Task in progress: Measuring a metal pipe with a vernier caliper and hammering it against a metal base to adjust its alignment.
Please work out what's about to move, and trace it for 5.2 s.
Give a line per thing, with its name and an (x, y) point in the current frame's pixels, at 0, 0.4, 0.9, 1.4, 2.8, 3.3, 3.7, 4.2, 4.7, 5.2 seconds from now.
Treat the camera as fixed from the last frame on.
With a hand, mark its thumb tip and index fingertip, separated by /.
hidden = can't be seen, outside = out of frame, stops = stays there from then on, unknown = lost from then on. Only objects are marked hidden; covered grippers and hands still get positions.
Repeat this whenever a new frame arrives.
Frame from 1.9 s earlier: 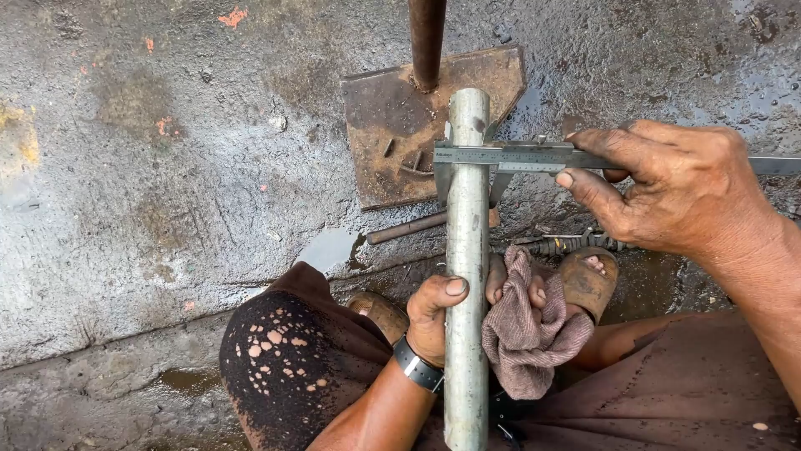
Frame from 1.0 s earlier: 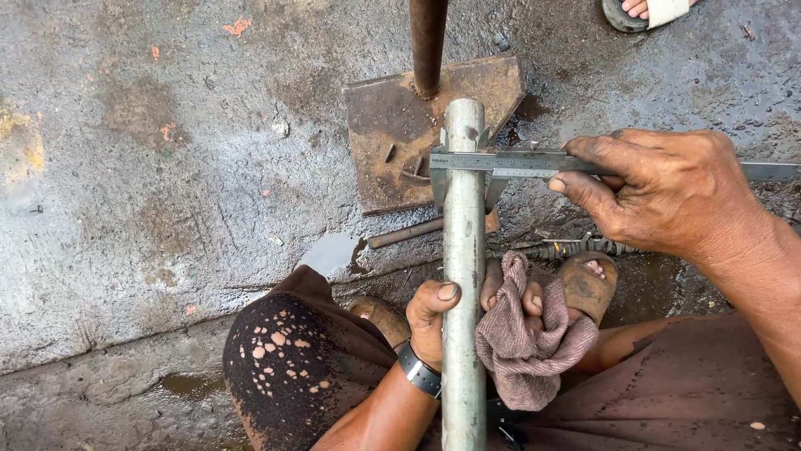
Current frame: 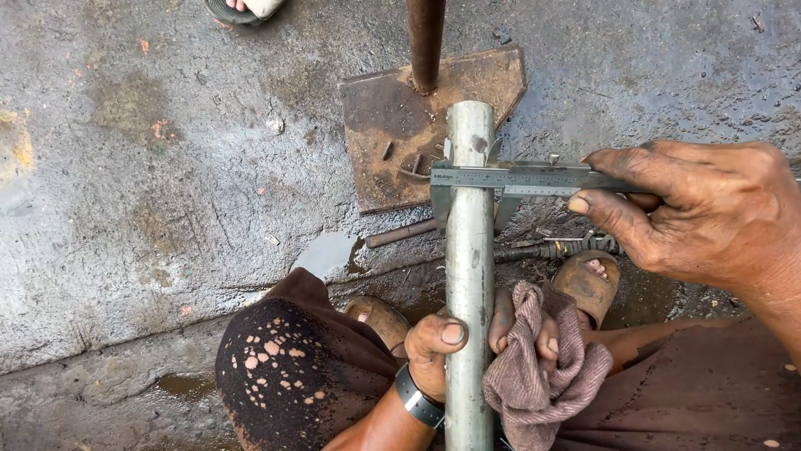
silver metal pipe: (469, 294) (470, 297) (470, 297) (470, 298) (487, 300) (518, 252) (511, 241) (512, 245) (518, 255) (522, 262)
vernier caliper: (613, 182) (619, 186) (620, 186) (621, 188) (630, 185) (766, 152) (788, 158) (774, 187) (793, 179) (779, 187)
mauve cloth rag: (541, 373) (542, 376) (543, 375) (543, 375) (545, 358) (540, 307) (537, 298) (534, 287) (540, 302) (546, 306)
left hand: (455, 337)/(495, 344) (456, 342)/(502, 352) (454, 341)/(500, 351) (454, 339)/(497, 351) (488, 330)/(524, 263) (537, 296)/(534, 259) (530, 270)/(510, 245) (532, 279)/(530, 242) (537, 289)/(533, 239) (539, 293)/(539, 245)
right hand: (592, 193)/(602, 159) (596, 197)/(606, 165) (596, 198)/(607, 168) (595, 201)/(606, 166) (606, 196)/(622, 169) (725, 167)/(751, 157) (760, 179)/(785, 160) (732, 196)/(773, 173) (749, 176)/(800, 145) (728, 184)/(782, 157)

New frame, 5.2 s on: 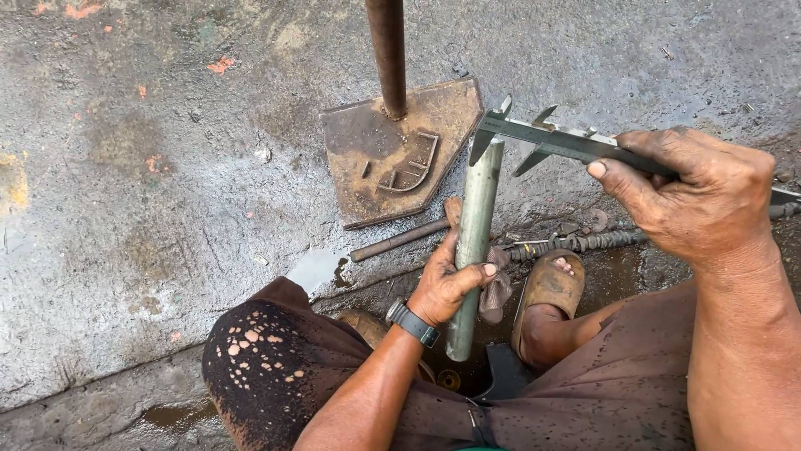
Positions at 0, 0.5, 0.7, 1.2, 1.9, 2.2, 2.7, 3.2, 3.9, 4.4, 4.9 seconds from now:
silver metal pipe: (473, 248) (477, 255) (476, 256) (475, 261) (474, 262) (474, 262) (473, 263) (475, 266) (476, 269) (474, 253) (459, 252)
vernier caliper: (632, 159) (623, 155) (619, 155) (613, 154) (616, 150) (613, 149) (612, 145) (615, 143) (616, 143) (676, 86) (626, 136)
mauve cloth rag: (496, 283) (506, 297) (505, 297) (503, 300) (503, 303) (502, 305) (503, 309) (506, 314) (507, 317) (494, 296) (425, 207)
left hand: (488, 272)/(487, 234) (489, 282)/(496, 241) (488, 282)/(498, 244) (485, 279)/(498, 244) (484, 280)/(500, 246) (481, 280)/(499, 246) (481, 285)/(497, 249) (484, 290)/(502, 257) (485, 293)/(503, 260) (494, 283)/(487, 251) (485, 261)/(462, 234)
right hand: (601, 162)/(629, 137) (600, 164)/(612, 141) (597, 166)/(610, 139) (585, 163)/(598, 139) (592, 156)/(604, 136) (587, 153)/(602, 134) (587, 154)/(604, 131) (589, 152)/(600, 128) (591, 153)/(604, 127) (646, 99)/(671, 83) (613, 156)/(628, 121)

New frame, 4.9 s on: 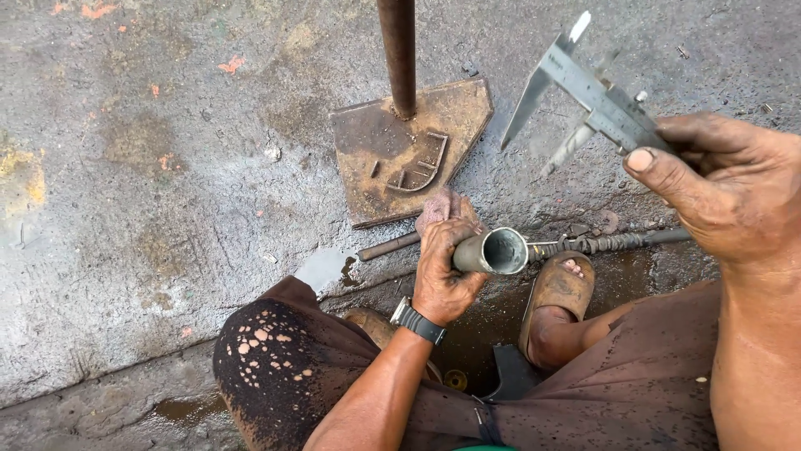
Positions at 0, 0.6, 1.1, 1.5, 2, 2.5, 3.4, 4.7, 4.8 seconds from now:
silver metal pipe: (473, 254) (459, 244) (463, 245) (466, 243) (462, 245) (461, 242) (462, 241) (463, 247) (462, 247)
vernier caliper: (651, 140) (628, 209) (631, 202) (618, 214) (607, 216) (607, 217) (612, 215) (596, 212) (595, 213)
mauve cloth rag: (439, 208) (425, 197) (424, 194) (423, 193) (420, 189) (425, 189) (430, 194) stops
left hand: (499, 264)/(477, 236) (479, 240)/(462, 222) (483, 242)/(466, 222) (472, 242)/(464, 220) (477, 237)/(464, 214) (483, 239)/(467, 222) (479, 243)/(470, 229) (489, 252)/(474, 241) (489, 249)/(475, 241)
right hand: (637, 160)/(654, 125) (605, 225)/(622, 188) (612, 214)/(629, 182) (597, 235)/(604, 201) (585, 240)/(598, 207) (583, 239)/(597, 204) (583, 235)/(596, 210) (582, 224)/(593, 194) (583, 224)/(594, 197)

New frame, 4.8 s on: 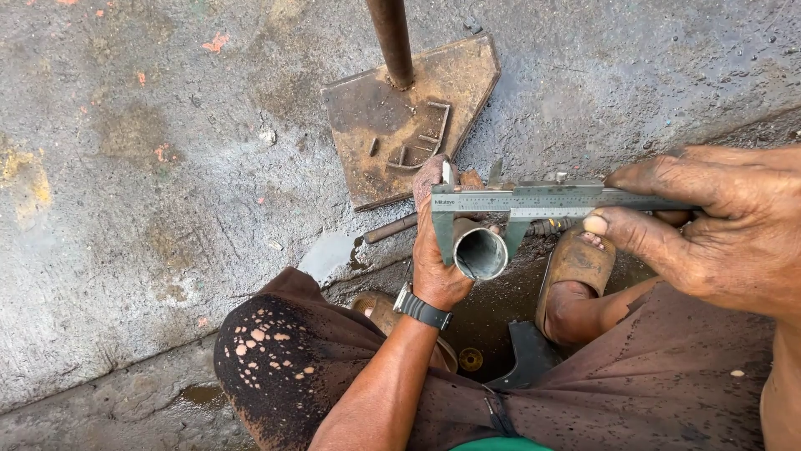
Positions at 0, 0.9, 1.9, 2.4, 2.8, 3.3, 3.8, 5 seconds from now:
silver metal pipe: (468, 236) (472, 237) (474, 236) (449, 218) (387, 204) (213, 217) (52, 251) (77, 236)
vernier caliper: (619, 199) (623, 200) (632, 174) (655, 37) (648, 58) (536, 196) (365, 173) (301, 158)
mauve cloth rag: (431, 177) (429, 176) (461, 242) (477, 275) (433, 238) (283, 187) (170, 223) (169, 213)
left hand: (498, 236)/(481, 228) (496, 235)/(465, 197) (495, 249)/(475, 215) (475, 236)/(469, 217) (403, 195)/(397, 177) (202, 193)/(211, 192) (69, 231)/(70, 227) (92, 219)/(94, 215)
right hand: (604, 213)/(618, 181) (609, 212)/(621, 181) (602, 185)/(616, 158) (638, 80)/(632, 70) (608, 8)/outside (527, 198)/(525, 207) (376, 204)/(377, 202) (290, 198)/(310, 179)

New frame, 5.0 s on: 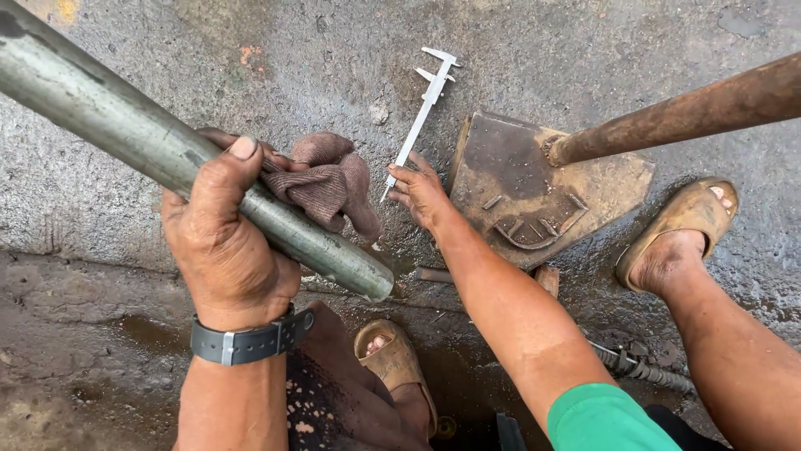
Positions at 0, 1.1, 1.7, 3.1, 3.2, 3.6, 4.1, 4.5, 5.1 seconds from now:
silver metal pipe: (200, 173) (467, 231) (463, 220) (481, 265) (481, 264) (482, 267) stops
vernier caliper: (417, 125) (453, 162) stops
mauve cloth rag: (325, 183) (725, 319) (661, 204) stops
rusty hammer: (448, 277) (448, 277) (448, 277) (655, 363) (620, 347) (551, 287) (616, 308) (590, 285) (583, 298)
left hand: (237, 157)/(239, 148) (499, 245)/(475, 207) (483, 227)/(478, 196) (494, 280)/(477, 275) (496, 281)/(479, 277) (496, 285)/(479, 282) (494, 287)/(481, 284) (491, 289)/(479, 287) (491, 291)/(479, 290)
right hand: (391, 173)/(411, 154) (720, 293)/(690, 300) (665, 240)/(656, 249) (607, 290)/(615, 286) (580, 283)/(589, 281) (527, 252)/(535, 260) (588, 245)/(576, 254) (553, 232)/(558, 242) (554, 231)/(550, 250)

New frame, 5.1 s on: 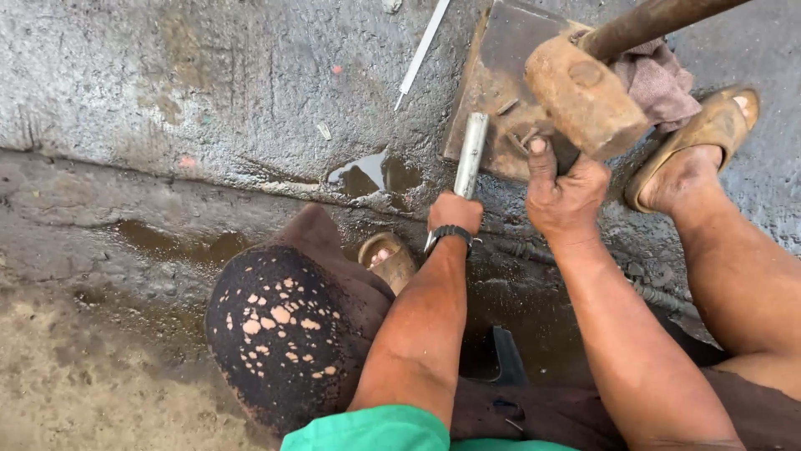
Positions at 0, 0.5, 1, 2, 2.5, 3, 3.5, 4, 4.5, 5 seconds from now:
silver metal pipe: (464, 188) (467, 184) (469, 181) (466, 176) (468, 174) (463, 179) (464, 182) (456, 169) (492, 127) (625, 209)
rusty hammer: (566, 157) (519, 155) (539, 191) (557, 159) (512, 191) (579, 150) (565, 96) (514, 163) (598, 254) outside
left hand: (472, 208)/(460, 208) (476, 203)/(463, 201) (496, 182)/(474, 183) (476, 201)/(461, 189) (479, 201)/(461, 190) (476, 205)/(459, 192) (471, 210)/(462, 198) (470, 200)/(451, 195) (507, 119)/(529, 123) (512, 204)/(532, 109)
right hand: (544, 129)/(537, 152) (507, 158)/(516, 163) (525, 186)/(528, 197) (537, 157)/(548, 169) (497, 184)/(499, 184) (555, 134)/(556, 152) (530, 94)/(551, 92) (498, 173)/(501, 175) (629, 197)/(597, 192) (799, 261)/outside

